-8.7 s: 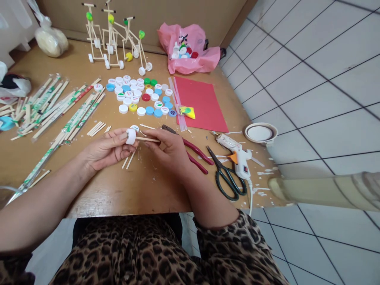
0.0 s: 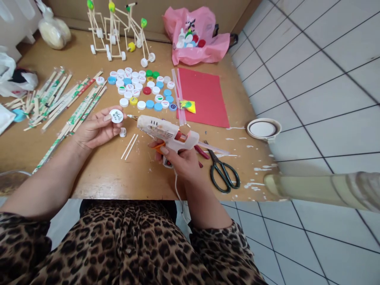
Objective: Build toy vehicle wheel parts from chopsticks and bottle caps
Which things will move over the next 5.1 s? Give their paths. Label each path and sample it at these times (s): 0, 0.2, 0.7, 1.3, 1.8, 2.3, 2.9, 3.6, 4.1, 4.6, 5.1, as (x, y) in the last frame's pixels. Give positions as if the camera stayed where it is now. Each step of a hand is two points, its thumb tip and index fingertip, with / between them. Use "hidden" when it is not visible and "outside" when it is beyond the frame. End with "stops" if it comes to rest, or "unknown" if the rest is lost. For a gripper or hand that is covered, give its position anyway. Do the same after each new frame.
white hot glue gun with orange trigger: (167, 135) (164, 138) (159, 140) (159, 140) (160, 142) (160, 141) (160, 140) (160, 140) (159, 141) (164, 138) (227, 145)
white bottle cap with green print: (116, 116) (117, 117) (119, 119) (118, 120) (119, 122) (119, 122) (120, 122) (121, 122) (121, 123) (112, 112) (112, 117)
left hand: (115, 117)/(119, 109) (117, 119)/(120, 110) (120, 121)/(121, 114) (118, 124)/(120, 113) (122, 128)/(121, 116) (121, 128)/(121, 116) (123, 129)/(121, 116) (125, 130)/(123, 118) (126, 131)/(124, 118) (118, 115)/(113, 109) (112, 113)/(116, 112)
right hand: (157, 146)/(153, 143) (154, 151)/(149, 145) (149, 150)/(145, 149) (148, 151)/(145, 151) (149, 152)/(144, 152) (149, 152)/(146, 153) (148, 151)/(145, 149) (148, 151)/(144, 150) (148, 151)/(144, 149) (153, 150)/(152, 144) (215, 142)/(222, 151)

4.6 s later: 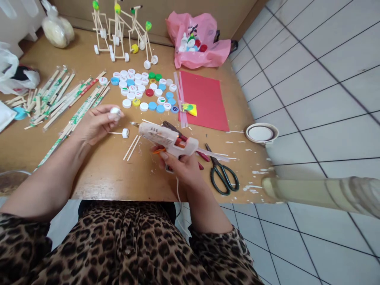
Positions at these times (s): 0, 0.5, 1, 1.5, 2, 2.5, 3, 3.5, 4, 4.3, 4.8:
white hot glue gun with orange trigger: (169, 141) (228, 148) (231, 151) stops
white bottle cap wheel on a stick axle: (125, 133) (125, 133) (125, 133) (125, 133) (125, 134) (117, 117) (134, 148) (137, 159) (127, 159) (129, 157) (125, 150)
white bottle cap with green print: (116, 113) (117, 118) (122, 120) (129, 133) (151, 120) (151, 121) (146, 138) (148, 133) (148, 131) (148, 132) (152, 130)
left hand: (122, 116)/(117, 110) (117, 114)/(121, 113) (124, 116)/(125, 114) (131, 128)/(127, 126) (118, 132)/(121, 129) (132, 127)/(125, 126) (145, 143)/(143, 145) (146, 150)/(139, 148) (149, 146)/(141, 144) (149, 147)/(141, 142) (145, 137)/(141, 137)
right hand: (157, 152)/(155, 146) (216, 145)/(223, 154) (231, 154)/(235, 158) (121, 136)/(117, 128) (150, 118)/(148, 114) (149, 117)/(151, 119) (134, 126)/(138, 131) (129, 135)/(136, 135) (145, 108)/(134, 122) (148, 108)/(134, 120) (150, 108)/(138, 120)

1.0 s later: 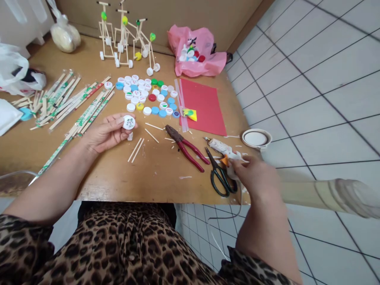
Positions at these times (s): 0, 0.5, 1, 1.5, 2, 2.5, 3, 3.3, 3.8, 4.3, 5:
white bottle cap wheel on a stick axle: (130, 136) (130, 136) (130, 136) (124, 120) (141, 150) (143, 162) (133, 161) (135, 159) (131, 153) (132, 153) hidden
white bottle cap with green print: (129, 123) (135, 136) (155, 123) (155, 124) (150, 141) (153, 136) (152, 134) (152, 135) (155, 133) (151, 135) (149, 135)
left hand: (132, 119)/(132, 117) (139, 131)/(134, 129) (123, 135)/(126, 132) (137, 130)/(130, 129) (151, 146)/(149, 148) (152, 152)/(144, 150) (154, 148)/(146, 146) (154, 149)/(146, 144) (151, 140)/(145, 140) (151, 141)/(144, 142) (147, 138)/(143, 142)
right hand: (229, 158)/(233, 161) (127, 138)/(124, 131) (155, 122)/(152, 118) (153, 121)/(155, 123) (138, 129)/(143, 134) (135, 137)/(141, 138) (149, 113)/(139, 126) (153, 112)/(139, 124) (154, 112)/(143, 124) (151, 112)/(138, 128) (151, 117)/(136, 127)

